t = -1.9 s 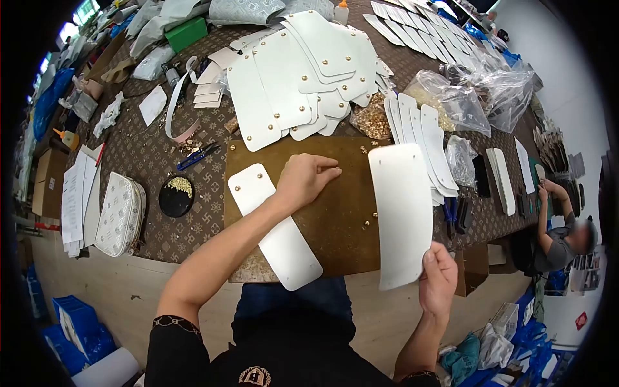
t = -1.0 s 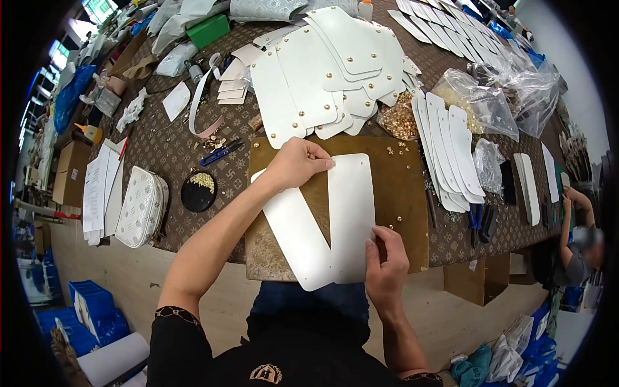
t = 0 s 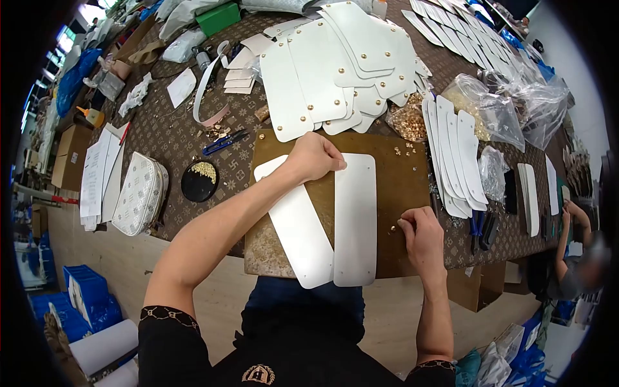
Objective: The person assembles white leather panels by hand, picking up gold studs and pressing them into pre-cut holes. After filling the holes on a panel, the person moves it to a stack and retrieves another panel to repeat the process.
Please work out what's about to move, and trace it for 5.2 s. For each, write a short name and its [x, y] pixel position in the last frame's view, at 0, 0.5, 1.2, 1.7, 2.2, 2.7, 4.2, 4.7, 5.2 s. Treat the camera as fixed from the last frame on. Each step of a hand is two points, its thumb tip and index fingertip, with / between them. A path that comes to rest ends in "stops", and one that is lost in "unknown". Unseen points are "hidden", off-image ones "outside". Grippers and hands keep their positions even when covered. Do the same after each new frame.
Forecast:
white leather panel: [355, 220] [355, 220] [355, 220] [355, 220] [358, 215] [356, 197] stops
handful of gold studs: hidden hidden hidden hidden hidden [309, 199] [309, 232] [302, 235] [296, 243]
left hand: [342, 167]/[338, 167] [342, 167]/[337, 165] [340, 167]/[337, 165] [340, 168]/[337, 164] [341, 166]/[339, 162] [306, 172]/[326, 168] [307, 216]/[330, 204] [304, 224]/[325, 211] [303, 225]/[321, 217]
right hand: [404, 221]/[408, 219] [393, 198]/[394, 192] [373, 168]/[376, 167] [372, 170]/[376, 169] [345, 289]/[338, 264] [348, 249]/[349, 228] [373, 249]/[376, 245] [379, 253]/[382, 244] [394, 232]/[398, 228]

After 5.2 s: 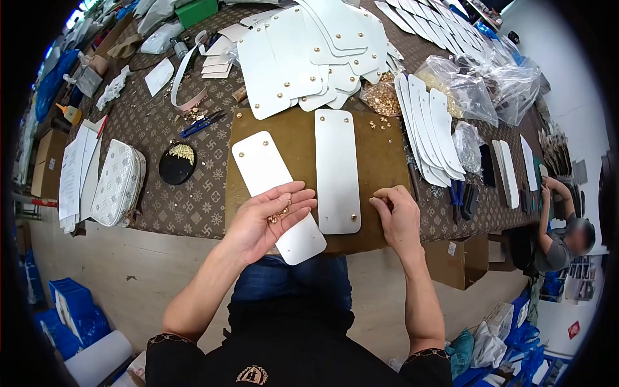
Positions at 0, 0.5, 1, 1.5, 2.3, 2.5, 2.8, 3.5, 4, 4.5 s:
white leather panel: [278, 195] [278, 195] [278, 195] [278, 195] [278, 195] [278, 195] [278, 195] [278, 195] [277, 191] [264, 181]
handful of gold studs: [279, 214] [276, 215] [273, 216] [271, 217] [258, 216] [253, 218] [253, 217] [247, 220] [234, 218] [224, 223]
right hand: [375, 200]/[380, 196] [378, 203]/[382, 200] [381, 204]/[384, 201] [343, 219]/[346, 214] [330, 221]/[332, 217] [329, 220]/[332, 218] [330, 219]/[332, 216] [338, 216]/[341, 215] [297, 262]/[296, 238] [276, 239]/[272, 217]

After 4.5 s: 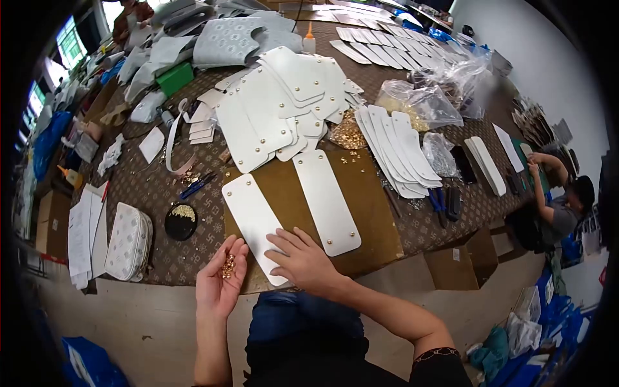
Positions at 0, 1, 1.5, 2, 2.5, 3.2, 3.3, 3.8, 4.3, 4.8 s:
handful of gold studs: [228, 266] [249, 269] [237, 270] [237, 269] [237, 265] [255, 271] [251, 272] [232, 272] stops
left hand: [218, 251]/[230, 237] [233, 255]/[251, 237] [225, 255]/[241, 240] [224, 255]/[239, 239] [220, 250]/[240, 235] [238, 255]/[262, 243] [234, 254]/[258, 242] [216, 257]/[234, 242] stops
right hand: [275, 274]/[269, 256] [262, 268]/[258, 260] [292, 254]/[289, 247] [291, 254]/[288, 247] [290, 255]/[288, 251] [264, 264]/[258, 259] [264, 263]/[261, 258] [268, 265]/[267, 262] [268, 267]/[269, 265] [296, 229]/[309, 205]

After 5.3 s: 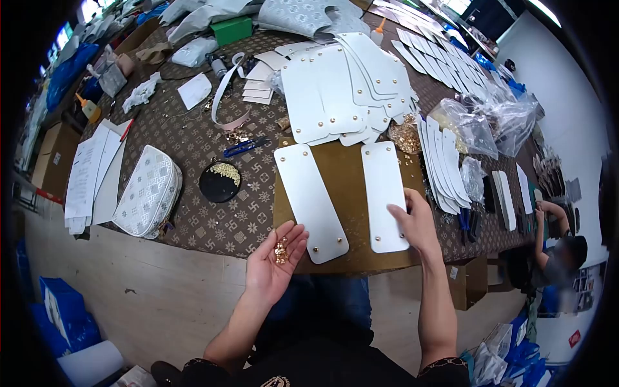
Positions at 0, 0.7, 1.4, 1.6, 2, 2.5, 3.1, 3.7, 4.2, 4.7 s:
white leather panel: [385, 196] [298, 201] [384, 77] stops
white leather panel: hidden hidden hidden hidden [463, 164] [377, 198] [318, 206] stops
white leather panel: hidden hidden [455, 159] [452, 164] [466, 163] [381, 194] [368, 194] [359, 207] stops
white leather panel: hidden hidden hidden hidden hidden hidden hidden [458, 175] [476, 154] [410, 227]
handful of gold studs: [280, 252] [277, 251] [270, 231] [288, 223] [312, 223] [292, 227] [274, 228] hidden hidden hidden
left hand: [269, 232]/[290, 223] [268, 229]/[281, 233] [262, 208]/[272, 208] [279, 201]/[291, 202] [303, 199]/[317, 200] [285, 203]/[299, 203] [266, 205]/[280, 204] [272, 190]/[287, 186] [355, 182]/[365, 181] [381, 211]/[388, 206]
right hand: [389, 208]/[397, 194] [312, 224]/[318, 218] [435, 140]/[451, 134] [434, 175]/[452, 170] [471, 174]/[472, 174] [407, 201]/[396, 195] [389, 197]/[376, 192] [441, 175]/[455, 169] [488, 180]/[484, 173] [435, 246]/[427, 239]

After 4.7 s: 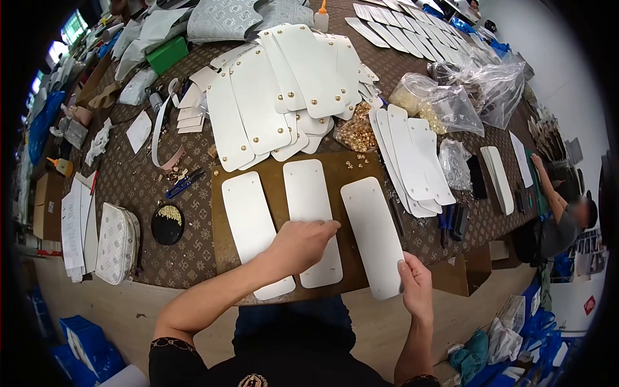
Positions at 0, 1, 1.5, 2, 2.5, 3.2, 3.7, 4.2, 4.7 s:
white leather panel: [374, 237] [349, 235] stops
left hand: [323, 234]/[334, 226] [228, 210]/[242, 218] [210, 208]/[224, 204] [213, 196]/[222, 193] [217, 188]/[221, 191] [231, 191]/[230, 191] [206, 186]/[219, 184] [202, 179]/[213, 184] [221, 172]/[232, 172]
right hand: [399, 263]/[391, 254] [353, 163]/[356, 162] [337, 175]/[341, 174] [326, 187]/[329, 184] [327, 187]/[330, 186] [329, 187]/[332, 186] [354, 162]/[354, 157] [348, 159]/[351, 159] [348, 168]/[350, 166]

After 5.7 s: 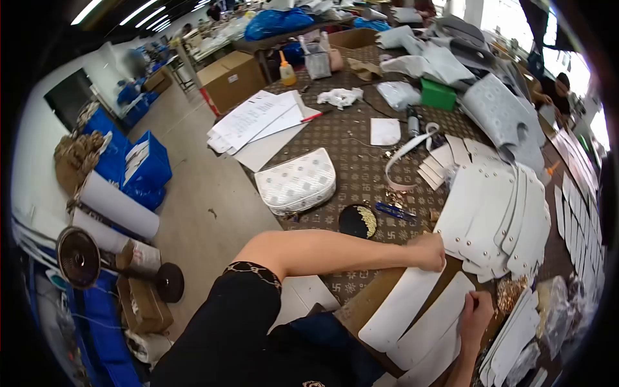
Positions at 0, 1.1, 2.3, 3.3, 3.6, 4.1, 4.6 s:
left hand: [436, 267]/[436, 265] [437, 267]/[435, 263] [487, 307]/[488, 301] [470, 282]/[466, 278] [459, 276]/[455, 275] [457, 281]/[454, 281] [456, 282]/[454, 279]
right hand: [470, 296]/[472, 296] [475, 303]/[479, 298] [498, 322]/[498, 325] [482, 330]/[483, 329] [478, 325]/[480, 325] stops

